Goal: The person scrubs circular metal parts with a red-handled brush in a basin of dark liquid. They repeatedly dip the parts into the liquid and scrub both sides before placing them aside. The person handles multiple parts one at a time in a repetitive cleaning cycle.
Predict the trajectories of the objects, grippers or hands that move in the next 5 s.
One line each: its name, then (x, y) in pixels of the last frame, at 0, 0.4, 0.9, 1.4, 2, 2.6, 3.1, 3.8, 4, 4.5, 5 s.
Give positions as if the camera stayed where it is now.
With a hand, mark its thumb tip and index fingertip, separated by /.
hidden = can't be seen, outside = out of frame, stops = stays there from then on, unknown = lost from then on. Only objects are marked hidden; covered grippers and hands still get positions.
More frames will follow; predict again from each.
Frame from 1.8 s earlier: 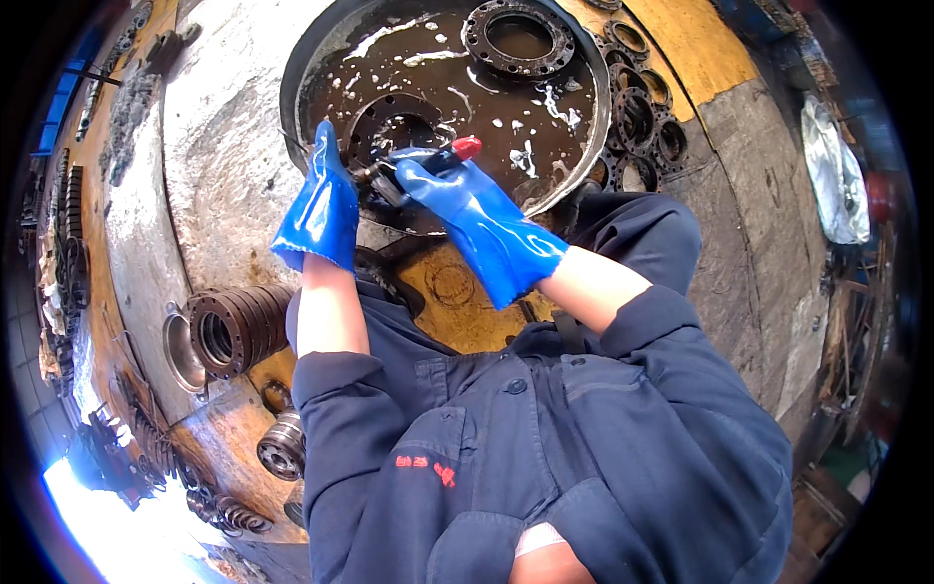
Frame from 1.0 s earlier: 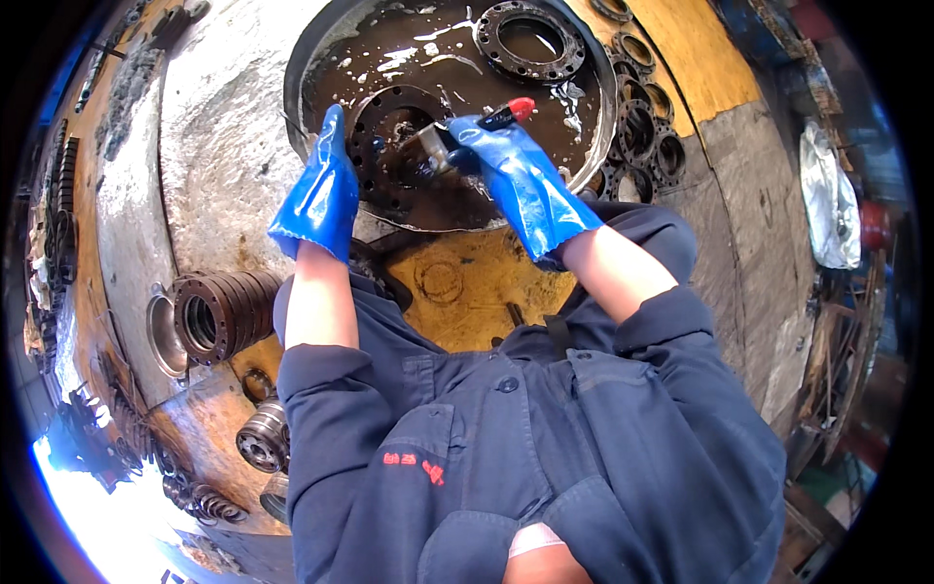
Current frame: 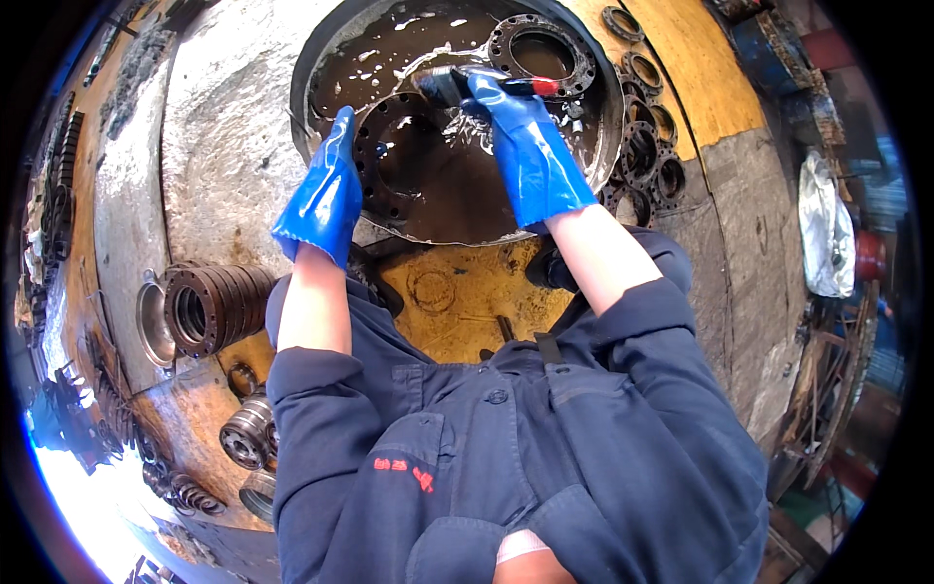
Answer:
red-tipped black-handled brush: (485, 86) (504, 155) (432, 116) (449, 180) (453, 147) (437, 138) (452, 140) (470, 142) (511, 115) (494, 86) (528, 131)
left hand: (329, 122)/(358, 126) (332, 121)/(359, 125) (333, 116)/(360, 118) (341, 112)/(364, 114) (343, 113)/(364, 114) (344, 117)/(363, 117) (351, 115)/(367, 115) (394, 142)/(392, 126) (410, 152)/(404, 127) (414, 171)/(409, 138) (413, 165)/(407, 138)
right hand: (484, 103)/(478, 98) (486, 144)/(484, 164) (420, 119)/(417, 121) (443, 182)/(431, 170) (433, 163)/(447, 166) (456, 129)/(457, 133) (433, 157)/(451, 158) (462, 146)/(459, 141) (482, 110)/(482, 118) (485, 77)/(487, 103) (521, 118)/(521, 131)

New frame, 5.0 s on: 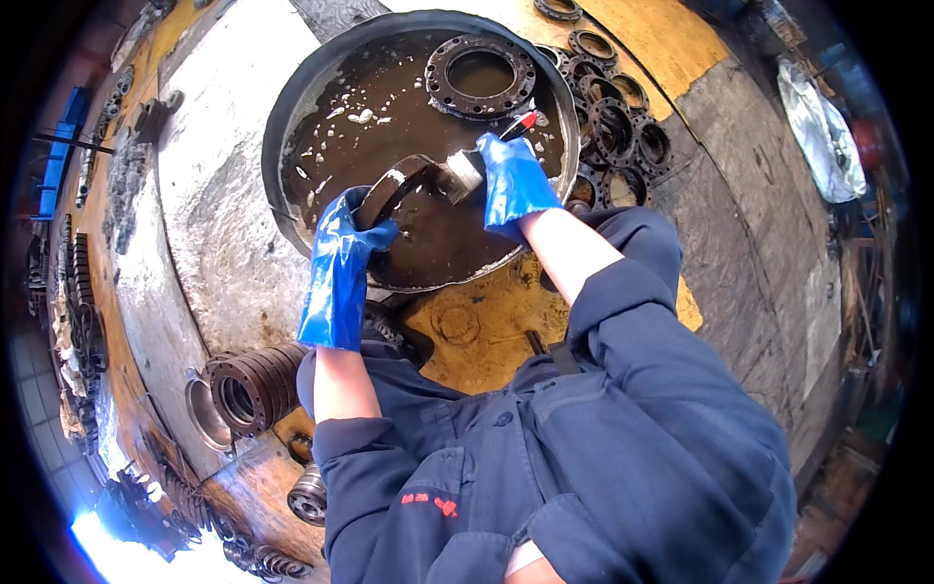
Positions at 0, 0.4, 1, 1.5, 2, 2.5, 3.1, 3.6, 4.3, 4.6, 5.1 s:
red-tipped black-handled brush: (487, 153) (470, 117) (424, 129) (471, 153) (488, 124) (457, 89) (425, 137) (411, 170) (396, 186) (423, 145) (414, 146)
metal flange ring with bolt holes: (394, 201) (393, 206) (387, 210) (395, 205) (401, 204) (397, 220) (382, 216) (393, 210) (379, 215) (386, 202) (369, 220)
left hand: (389, 223)/(378, 198) (383, 238)/(364, 207) (384, 244)/(366, 214) (380, 250)/(367, 224) (397, 203)/(372, 177) (385, 221)/(368, 203) (360, 238)/(366, 229) (327, 219)/(315, 205) (367, 237)/(357, 204) (383, 229)/(372, 198) (301, 196)/(336, 199)
right hand: (476, 144)/(483, 155) (452, 112)/(461, 130) (405, 119)/(415, 140) (457, 151)/(462, 169) (470, 120)/(468, 134) (446, 98)/(448, 107) (427, 154)/(434, 161) (407, 188)/(410, 191) (391, 190)/(374, 191) (413, 147)/(415, 159) (396, 159)/(394, 165)

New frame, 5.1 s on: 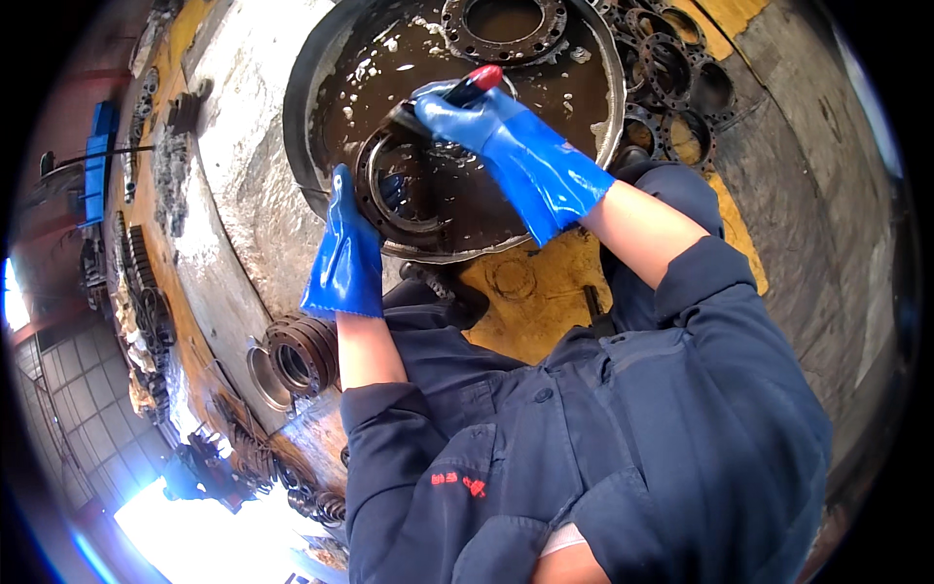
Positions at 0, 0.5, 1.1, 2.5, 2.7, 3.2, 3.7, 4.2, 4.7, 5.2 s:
red-tipped black-handled brush: (438, 105) (454, 233) (416, 162) (438, 173) (444, 181) (446, 165) (429, 168) (426, 164) (437, 184) (441, 156)
left hand: (332, 169)/(371, 165) (341, 169)/(378, 169) (352, 161)/(378, 156) (343, 166)/(375, 167) (343, 163)/(377, 163) (351, 160)/(377, 157) (351, 177)/(353, 162) (355, 171)/(346, 151) stops
right hand: (420, 122)/(420, 128) (457, 234)/(440, 228) (408, 161)/(386, 158) (443, 197)/(455, 192) (454, 184)/(440, 175) (449, 173)/(442, 163) (425, 160)/(413, 162) (419, 163)/(412, 164) (435, 187)/(423, 171) (446, 152)/(419, 144)

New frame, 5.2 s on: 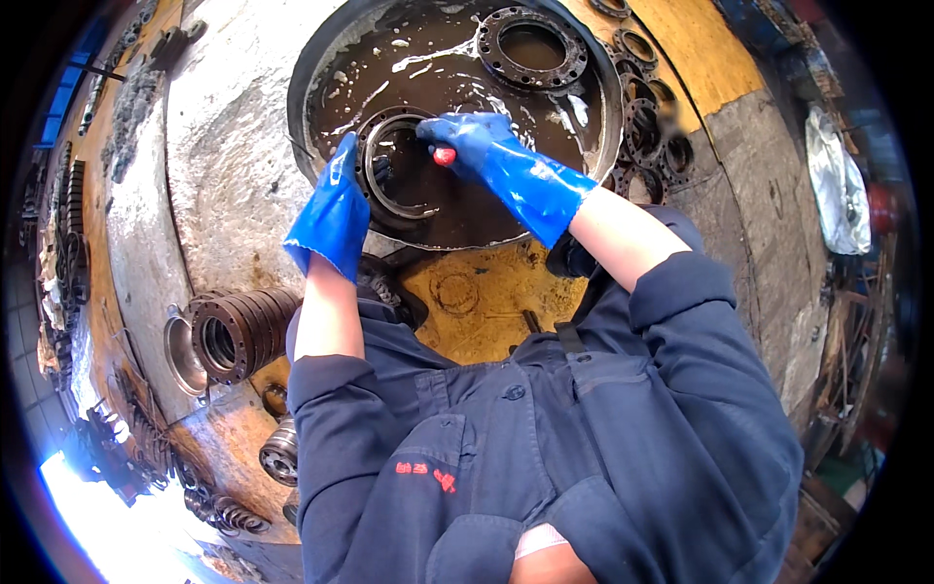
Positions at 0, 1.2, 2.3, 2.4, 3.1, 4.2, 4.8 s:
red-tipped black-handled brush: (439, 150) (482, 120) (508, 118) (512, 106) (499, 87) (469, 66) (486, 102)
metal flange ring with bolt holes: (406, 166) (409, 166) (428, 153) stops
left hand: (352, 137)/(345, 121) (355, 136)/(346, 123) (382, 150)/(371, 135) (386, 161)/(374, 145) (404, 178)/(385, 160) (411, 183)/(383, 163) (421, 161)/(386, 142)
right hand: (446, 148)/(423, 133) (460, 116)/(458, 125) (489, 116)/(487, 127) (490, 105)/(490, 118) (497, 71)/(493, 101) (455, 57)/(462, 76) (476, 115)/(480, 122)

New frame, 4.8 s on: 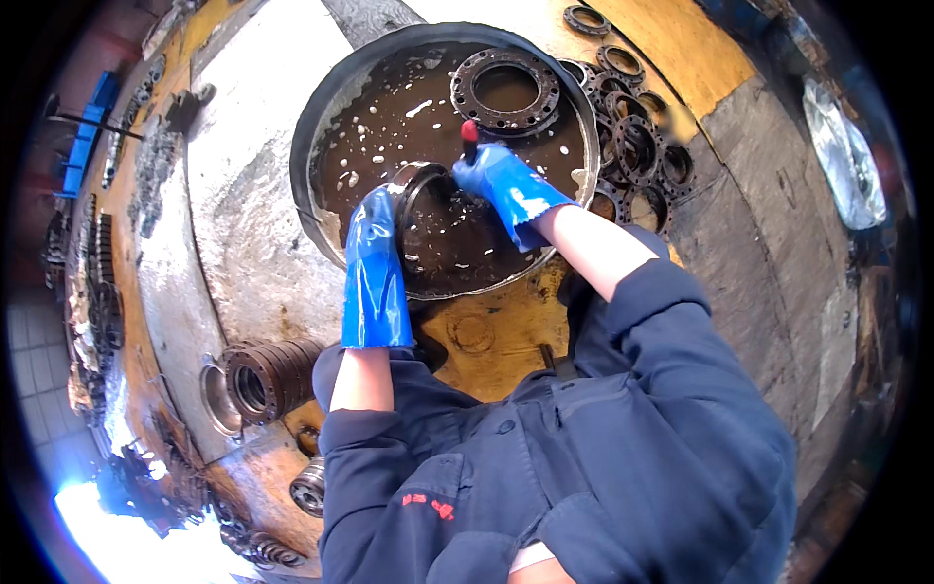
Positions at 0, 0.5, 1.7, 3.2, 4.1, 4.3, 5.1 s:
red-tipped black-handled brush: (468, 153) (466, 181) (484, 144) (470, 129) (464, 164) (436, 153) (440, 154)
metal flange ring with bolt holes: (419, 212) (421, 227) (401, 219) (401, 226) (405, 222) stops
left hand: (413, 220)/(383, 204) (427, 197)/(414, 187) (409, 242)/(399, 215) (403, 246)/(392, 212) (395, 243)/(388, 216) (406, 237)/(399, 211) (407, 237)/(397, 212)
right hand: (459, 168)/(467, 173) (478, 203)/(487, 200) (471, 134)/(471, 150) (446, 121)/(451, 138) (454, 163)/(453, 174) (429, 153)/(423, 171) (436, 148)/(433, 164)

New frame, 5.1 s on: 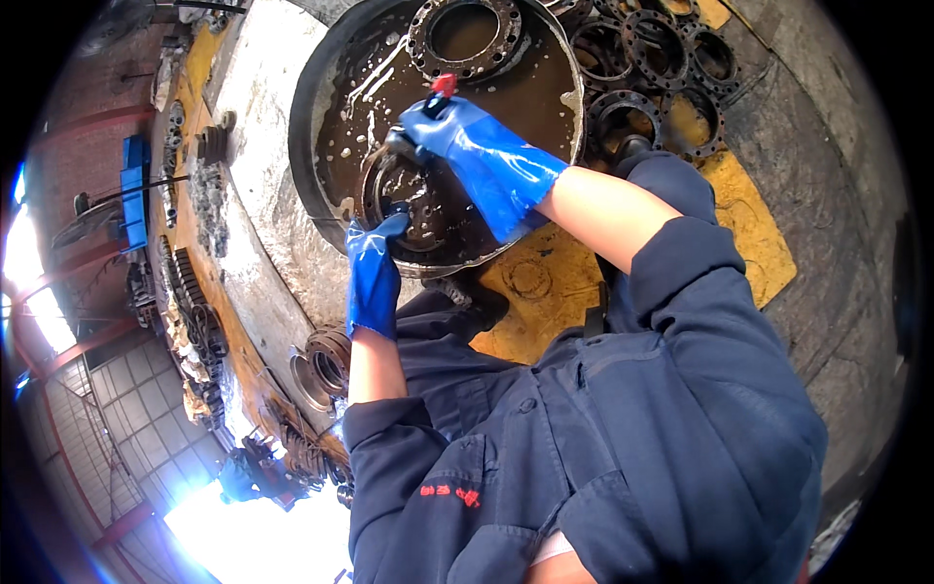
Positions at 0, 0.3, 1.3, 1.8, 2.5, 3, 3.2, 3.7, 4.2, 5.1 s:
red-tipped black-handled brush: (416, 124) (448, 129) (457, 181) (441, 164) (414, 186) (461, 153) (468, 182) (394, 205) (456, 126) (351, 138)
left hand: (403, 219)/(391, 195) (386, 200)/(382, 190) (360, 181)/(379, 172) (357, 185)/(379, 171) (353, 184)/(373, 170) (362, 182)/(378, 170) (359, 185)/(374, 169) (362, 201)/(350, 177) (365, 192)/(361, 171) (358, 185)/(368, 166)
right hand: (408, 120)/(414, 135) (438, 136)/(445, 131) (446, 194)/(453, 191) (438, 155)/(437, 165) (427, 184)/(392, 195) (460, 168)/(446, 160) (459, 196)/(455, 189) (385, 214)/(376, 204) (444, 143)/(450, 139) (344, 149)/(364, 151)

